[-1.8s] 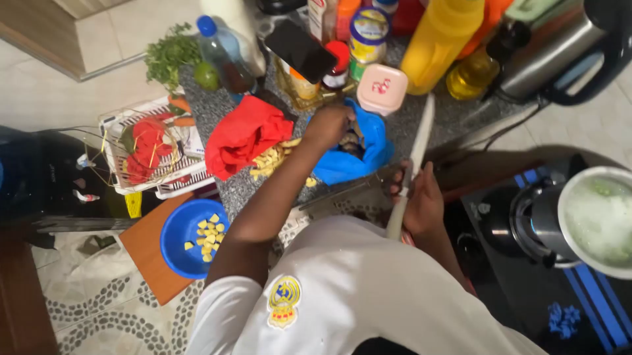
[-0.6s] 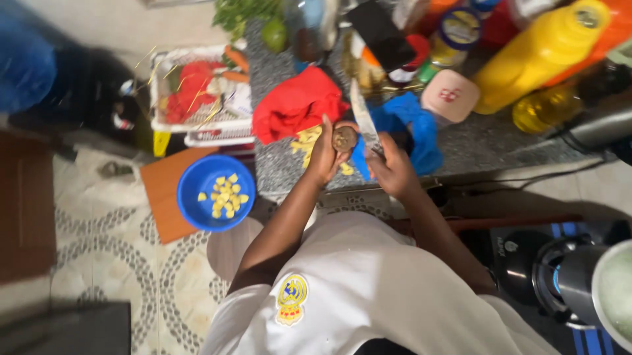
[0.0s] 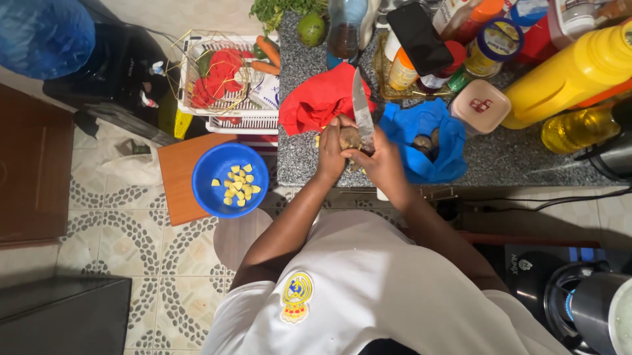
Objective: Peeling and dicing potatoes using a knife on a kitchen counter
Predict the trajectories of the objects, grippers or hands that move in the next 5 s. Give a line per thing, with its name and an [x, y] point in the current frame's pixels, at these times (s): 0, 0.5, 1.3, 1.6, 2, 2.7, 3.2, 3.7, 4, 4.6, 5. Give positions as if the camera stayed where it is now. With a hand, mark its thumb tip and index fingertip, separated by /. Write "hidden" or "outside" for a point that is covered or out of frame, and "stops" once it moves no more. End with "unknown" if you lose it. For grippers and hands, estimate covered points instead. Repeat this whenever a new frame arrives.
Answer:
kitchen knife with white handle: [367, 136] [357, 139] [357, 144] [357, 135] [349, 139] [352, 133] [349, 136] [337, 140] [346, 140] [342, 138] [336, 141]
potato: [349, 139] [345, 136] [335, 129] [339, 136] [337, 136] [338, 131] [338, 134] [333, 137] [331, 141] [329, 136] [326, 138]
left hand: [334, 121]/[357, 127] [332, 119]/[350, 125] [322, 117]/[336, 121] [332, 113]/[344, 122] [327, 115]/[337, 123] [331, 117]/[338, 118] [330, 123]/[341, 123] [322, 126]/[335, 124] [324, 115]/[334, 127] [318, 112]/[332, 115] [312, 117]/[329, 118]
right hand: [337, 153]/[356, 129] [344, 143]/[345, 148] [370, 122]/[360, 155] [330, 147]/[348, 133] [335, 141]/[341, 149] [349, 128]/[351, 154] [331, 139]/[342, 131] [331, 140]/[343, 149] [339, 137]/[350, 164] [327, 141]/[337, 135] [325, 143]/[340, 135]

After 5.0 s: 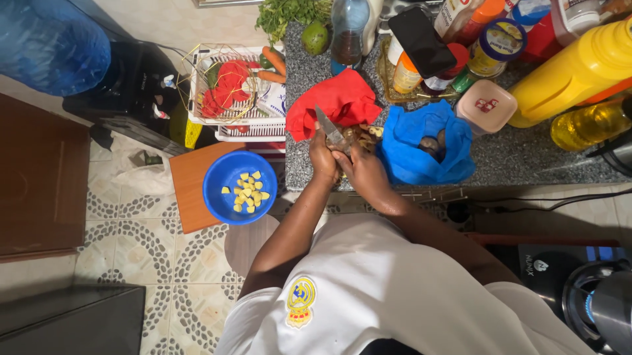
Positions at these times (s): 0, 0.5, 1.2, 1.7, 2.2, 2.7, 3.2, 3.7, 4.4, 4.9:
kitchen knife with white handle: [343, 148] [341, 154] [355, 143] [341, 144] [354, 144] [347, 143] [337, 148] [356, 149] [340, 150] [361, 137]
potato: [333, 145] [334, 143] [337, 140] [335, 142] [335, 144] [333, 143] [331, 142] [332, 137] [336, 143] [347, 140]
left hand: [319, 125]/[335, 126] [319, 123]/[333, 125] [320, 122]/[340, 129] [315, 126]/[330, 128] [310, 124]/[342, 132] [317, 121]/[339, 128] [310, 131]/[331, 133] [305, 120]/[332, 126] [320, 124]/[337, 129] [341, 126]/[349, 113]
right hand: [332, 150]/[346, 141] [346, 142]/[351, 180] [337, 145]/[350, 157] [335, 144]/[342, 162] [335, 142]/[347, 161] [334, 138]/[346, 151] [334, 152]/[346, 164] [363, 127]/[357, 161] [336, 149]/[344, 160] [348, 140]/[359, 157]

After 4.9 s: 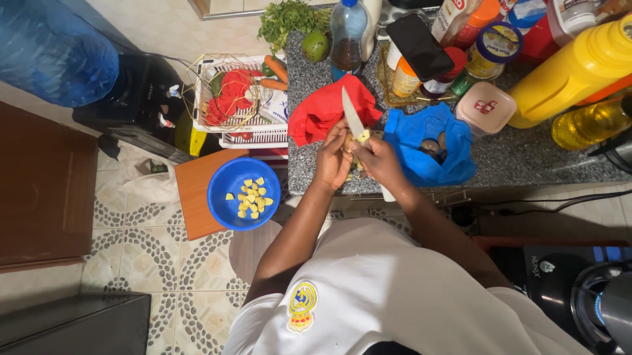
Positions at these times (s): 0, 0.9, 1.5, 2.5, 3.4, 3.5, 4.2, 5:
kitchen knife with white handle: [362, 141] [350, 145] [353, 149] [354, 143] [359, 144] [359, 145] [344, 148] [358, 143]
potato: [349, 144] [342, 146] [338, 147] [341, 144] [342, 147] [341, 147] [335, 150] [335, 144]
left hand: [343, 131]/[350, 118] [321, 139]/[333, 125] [321, 127]/[335, 138] [333, 129]/[343, 132] [338, 126]/[346, 131] [335, 125]/[346, 134] [319, 133]/[332, 135] [318, 128]/[340, 133]
right hand: [349, 144]/[360, 161] [340, 150]/[355, 150] [336, 156]/[348, 160] [337, 152]/[352, 158] [354, 143]/[361, 160] [349, 149]/[359, 161] [340, 146]/[349, 171] [343, 142]/[352, 159]

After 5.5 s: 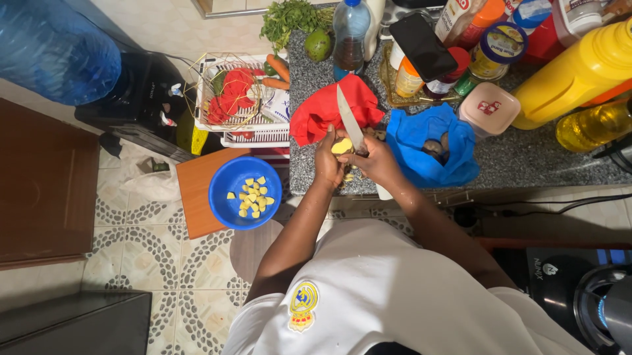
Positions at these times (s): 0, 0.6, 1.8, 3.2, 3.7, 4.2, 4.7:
kitchen knife with white handle: [359, 143] [348, 147] [350, 148] [346, 144] [360, 144] [355, 145] [339, 149]
left hand: [330, 126]/[348, 135] [321, 131]/[338, 136] [321, 132]/[338, 139] [320, 127]/[337, 129] [330, 125]/[340, 130] [334, 132]/[332, 127] [315, 128]/[319, 128]
right hand: [337, 156]/[347, 150] [337, 151]/[346, 152] [338, 160]/[353, 147] [333, 146]/[345, 150] [346, 142]/[354, 151] [334, 149]/[354, 156] [334, 152]/[341, 175]

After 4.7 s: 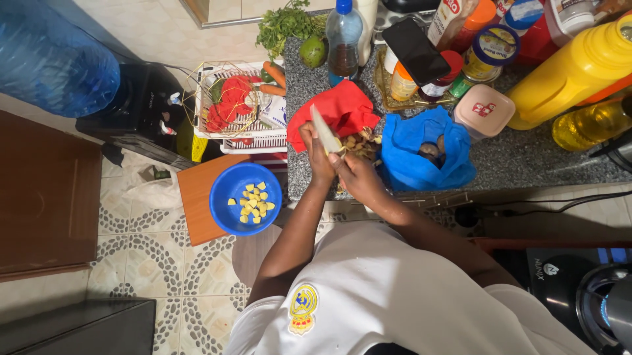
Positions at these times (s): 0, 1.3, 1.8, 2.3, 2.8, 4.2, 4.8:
kitchen knife with white handle: [337, 153] [343, 153] [355, 146] [344, 147] [354, 142] [360, 143] [351, 153]
left hand: [312, 133]/[317, 133] [322, 138]/[338, 137] [334, 133]/[343, 137] [329, 138]/[340, 139] [332, 129]/[343, 135] [321, 127]/[337, 141] [334, 140]/[342, 143]
right hand: [331, 156]/[339, 178] [340, 155]/[350, 164] [334, 154]/[352, 140] [343, 153]/[349, 157] [337, 153]/[352, 133] [350, 143]/[355, 135] [333, 165]/[351, 142]

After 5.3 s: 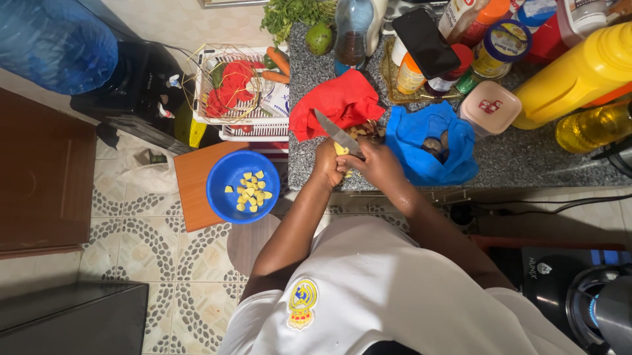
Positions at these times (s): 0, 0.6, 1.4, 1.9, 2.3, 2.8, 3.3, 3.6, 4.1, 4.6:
kitchen knife with white handle: [357, 149] [356, 151] [357, 144] [356, 142] [346, 144] [317, 165] [366, 181] [420, 153] [447, 128] [494, 144]
potato: [341, 149] [328, 141] [342, 146] [344, 149] [337, 150] [322, 155] [266, 176] hidden hidden hidden
left hand: [340, 137]/[346, 143] [326, 131]/[336, 137] [343, 132]/[347, 139] [348, 130]/[354, 134] [339, 126]/[348, 130] [310, 142]/[324, 143] [263, 171]/[264, 170] [212, 210]/[221, 202] [371, 145]/[385, 140] [452, 128]/[449, 119]
right hand: [340, 156]/[352, 137] [362, 133]/[357, 164] [338, 155]/[347, 147] [334, 157]/[348, 136] [333, 157]/[348, 158] [319, 164]/[333, 188] [375, 174]/[379, 207] [411, 144]/[415, 169] [430, 139]/[450, 122] [487, 135]/[484, 141]

